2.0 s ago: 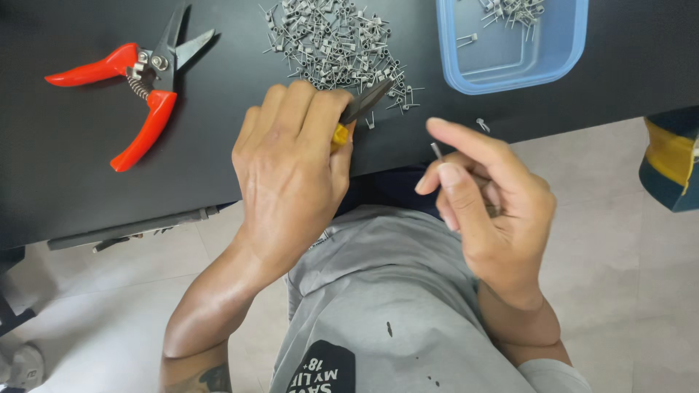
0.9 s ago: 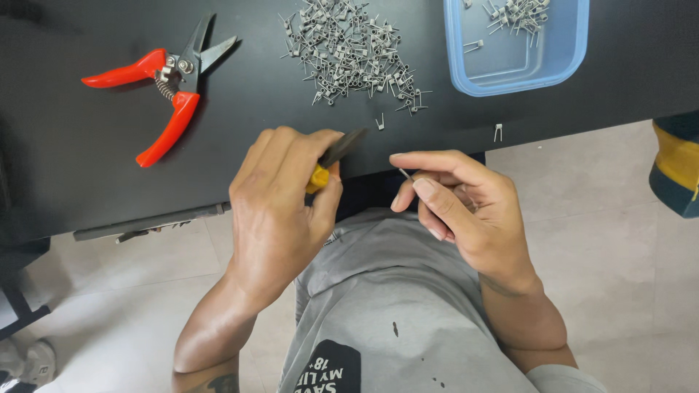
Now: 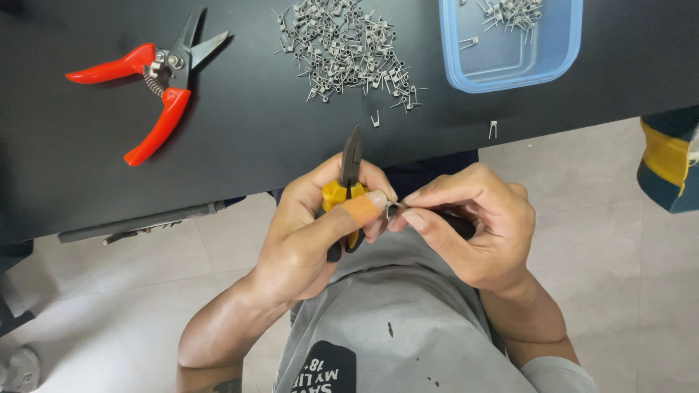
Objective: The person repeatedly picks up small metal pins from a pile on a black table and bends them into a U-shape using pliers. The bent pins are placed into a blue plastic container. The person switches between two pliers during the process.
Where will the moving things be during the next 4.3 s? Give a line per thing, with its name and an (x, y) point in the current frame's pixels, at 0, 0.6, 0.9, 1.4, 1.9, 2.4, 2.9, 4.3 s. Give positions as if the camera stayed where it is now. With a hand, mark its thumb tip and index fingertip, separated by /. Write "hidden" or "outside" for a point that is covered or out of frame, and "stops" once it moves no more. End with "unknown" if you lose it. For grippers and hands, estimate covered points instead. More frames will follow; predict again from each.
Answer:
yellow-handled pliers: (347, 189) (360, 187) (377, 217) (394, 240) (384, 244) (385, 228) (393, 235) hidden
black-handled coil rod: (437, 217) (453, 218) (475, 209) (480, 234) (472, 244) (470, 231) (477, 247) (519, 247)
small metal coil pin: (390, 207) (413, 190) (443, 181) (451, 202) (449, 217) (463, 203) (466, 221) (519, 219)
left hand: (378, 197)/(380, 205) (389, 196)/(392, 203) (379, 208)/(396, 170) (389, 227)/(413, 191) (387, 233)/(412, 201) (380, 224)/(412, 196) (381, 223)/(429, 197) unknown
right hand: (412, 210)/(420, 202) (420, 190)/(422, 190) (447, 178)/(464, 184) (464, 211)/(469, 197) (467, 213)/(463, 217) (481, 215)/(477, 205) (486, 220)/(478, 215) (533, 228)/(538, 225)

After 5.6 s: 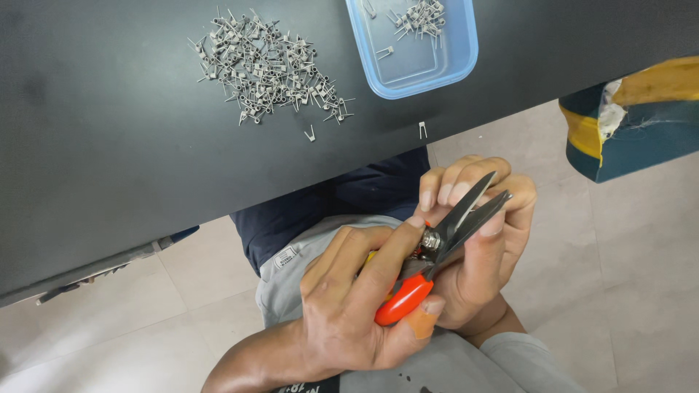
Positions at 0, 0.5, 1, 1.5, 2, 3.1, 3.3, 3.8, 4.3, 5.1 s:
red-handled snips: (430, 251) (435, 256) (126, 169) (71, 145) stops
yellow-handled pliers: (374, 258) (377, 262) (117, 225) (228, 200) (265, 190) (329, 223) (335, 230) (334, 257) (330, 246) (339, 244)
black-handled coil rod: (481, 215) (483, 220) (479, 170) (460, 149) (394, 168) (422, 208) (426, 212) (432, 225) (406, 225) (430, 241)
small metal coil pin: (310, 135) (310, 135) (310, 135) (310, 135) (327, 158) (383, 177) (388, 179) (397, 203) (387, 200) (418, 218)
left hand: (432, 302)/(418, 224) (438, 305)/(416, 231) (182, 189)/(103, 159) (233, 161)/(216, 151) (313, 164)/(309, 168) (331, 218)/(341, 168) (336, 222)/(354, 176) (348, 247)/(357, 203) (342, 240)/(346, 199) (327, 237)/(369, 202)
right hand: (490, 211)/(478, 214) (494, 216)/(484, 216) (469, 140)/(490, 87) (419, 112)/(421, 125) (406, 140)/(385, 83) (396, 175)/(395, 172) (399, 183)/(400, 177) (410, 207)/(412, 191) (402, 211)/(399, 203) (430, 212)/(427, 205)

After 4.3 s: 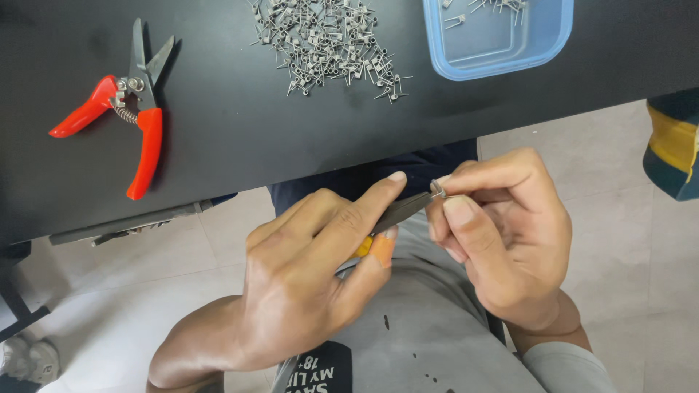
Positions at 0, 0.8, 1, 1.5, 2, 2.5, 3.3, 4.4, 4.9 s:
yellow-handled pliers: (371, 234) (382, 233) (375, 236) (377, 238) (345, 144) (308, 158) (354, 146) (378, 204) (396, 229)
black-handled coil rod: (458, 222) (486, 244) (487, 241) (496, 237) (523, 141) (433, 188) (433, 185) (491, 197) (492, 219)
small metal coil pin: (438, 191) (472, 216) (471, 219) (472, 218) (513, 80) hidden hidden hidden hidden
small metal coil pin: hidden hidden hidden hidden hidden (371, 115) hidden (452, 157) (462, 182)
left hand: (385, 228)/(396, 186) (369, 223)/(423, 193) (368, 227)/(417, 200) (354, 232)/(416, 193) (348, 132)/(366, 95) (314, 155)/(333, 121) (360, 132)/(361, 128) (391, 200)/(404, 161) (396, 220)/(418, 180)
right hand: (456, 206)/(453, 197) (492, 213)/(487, 204) (483, 203)/(471, 217) (488, 214)/(490, 206) (530, 117)/(530, 112) (430, 170)/(416, 119) (425, 162)/(405, 119) (460, 156)/(465, 146) (469, 192)/(466, 181)

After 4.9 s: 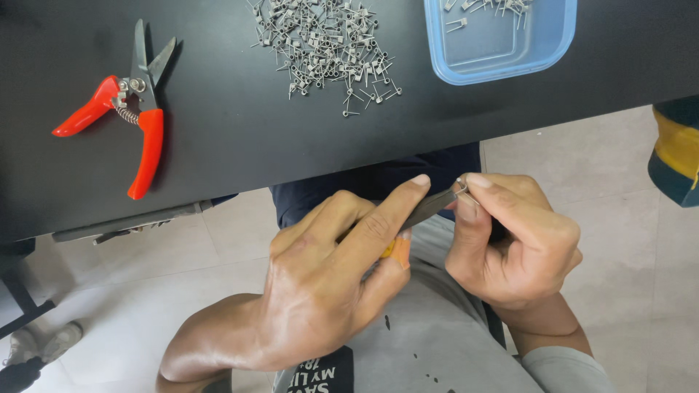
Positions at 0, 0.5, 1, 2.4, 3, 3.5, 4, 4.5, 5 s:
yellow-handled pliers: (394, 234) (383, 248) (368, 229) (372, 238) (334, 143) (330, 228) (362, 212) (366, 247) (366, 234)
black-handled coil rod: (491, 224) (481, 248) (475, 225) (490, 246) (449, 167) (439, 237) (467, 212) (480, 232) (456, 227)
small metal coil pin: (462, 187) (460, 218) (469, 192) (490, 226) hidden hidden hidden hidden hidden
small metal coil pin: (347, 111) (347, 111) (347, 111) (347, 111) (373, 163) (398, 213) (427, 172) (446, 200) (441, 197)
left hand: (394, 224)/(417, 184) (383, 230)/(406, 199) (365, 228)/(402, 196) (351, 229)/(418, 204) (344, 125)/(341, 122) (384, 212)/(379, 208) (366, 202)/(389, 162) (373, 230)/(395, 194) (381, 231)/(399, 191)
right hand: (468, 196)/(466, 184) (485, 210)/(483, 207) (489, 211)/(485, 198) (507, 221)/(509, 218) (457, 148)/(451, 105) (417, 218)/(391, 199) (436, 172)/(446, 171) (459, 205)/(468, 194) (454, 210)/(451, 203)

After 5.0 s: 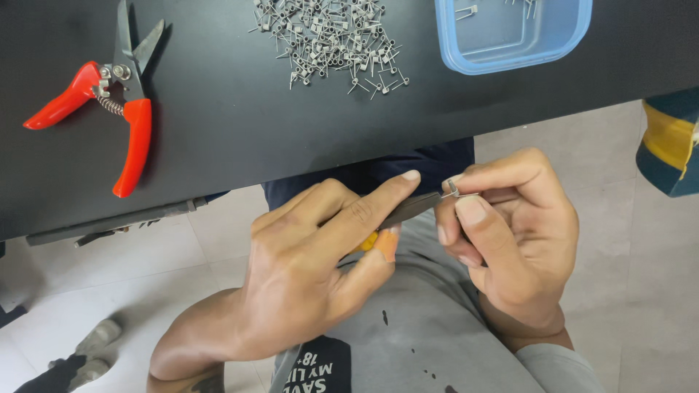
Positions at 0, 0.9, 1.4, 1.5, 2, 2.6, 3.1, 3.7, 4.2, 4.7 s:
yellow-handled pliers: (375, 229) (384, 231) (373, 227) (376, 231) (333, 123) (354, 169) (383, 201) (388, 229) (371, 212) (372, 216)
black-handled coil rod: (466, 221) (491, 236) (501, 234) (500, 239) (519, 137) (457, 184) (502, 195) (503, 213) (469, 195) (469, 213)
small metal coil pin: (452, 190) (482, 209) (477, 202) (479, 213) (520, 10) hidden hidden hidden hidden hidden
small metal coil pin: hidden hidden hidden hidden hidden (408, 160) (457, 159) (471, 183) (456, 162) (459, 179)
left hand: (389, 226)/(411, 184) (381, 218)/(428, 195) (359, 215)/(419, 182) (354, 223)/(418, 187) (340, 108)/(351, 90) (396, 157)/(397, 149) (384, 189)/(416, 148) (379, 206)/(417, 175) (383, 202)/(404, 162) (381, 198)/(420, 165)
right hand: (465, 203)/(461, 196) (496, 202)/(483, 210) (482, 205)/(477, 199) (485, 211)/(483, 204) (529, 117)/(530, 83) (411, 166)/(426, 154) (460, 156)/(478, 153) (487, 188)/(494, 176) (472, 181)/(465, 171) (478, 189)/(477, 182)

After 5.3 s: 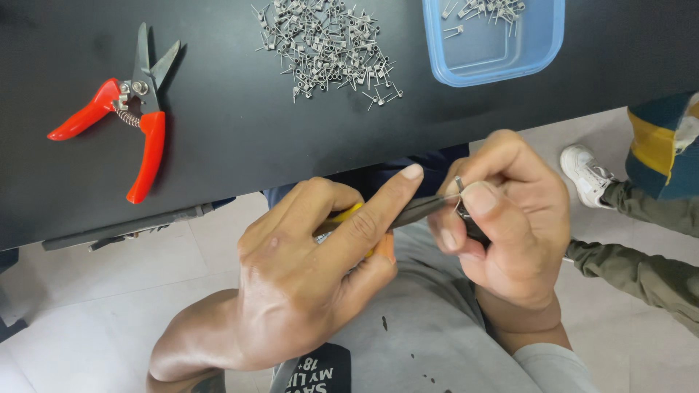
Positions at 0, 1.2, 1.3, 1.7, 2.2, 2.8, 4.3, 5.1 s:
red-handled snips: (134, 103) (134, 103) (134, 103) (150, 118) (303, 236) (442, 222) (125, 126) (125, 126)
yellow-handled pliers: (368, 224) (394, 217) (375, 216) (120, 159) (318, 271) (379, 226) (245, 194) (298, 169)
black-handled coil rod: (471, 221) (489, 229) (498, 237) (515, 238) (478, 224) (499, 182) (364, 205) (386, 189)
small metal coil pin: (459, 190) (478, 208) (496, 225) (530, 218) (504, 209) (526, 162) hidden hidden
left hand: (370, 207)/(408, 179) (385, 209)/(435, 179) (357, 212)/(401, 184) (191, 152)/(98, 107) (257, 274)/(324, 203) (448, 268)/(431, 189) (252, 146)/(246, 133) (301, 154)/(300, 143)
right hand: (464, 190)/(456, 200) (490, 212)/(496, 207) (507, 221)/(506, 216) (542, 227)/(543, 224) (512, 216)/(499, 206) (521, 176)/(506, 182) (354, 198)/(370, 102) (376, 168)/(348, 140)

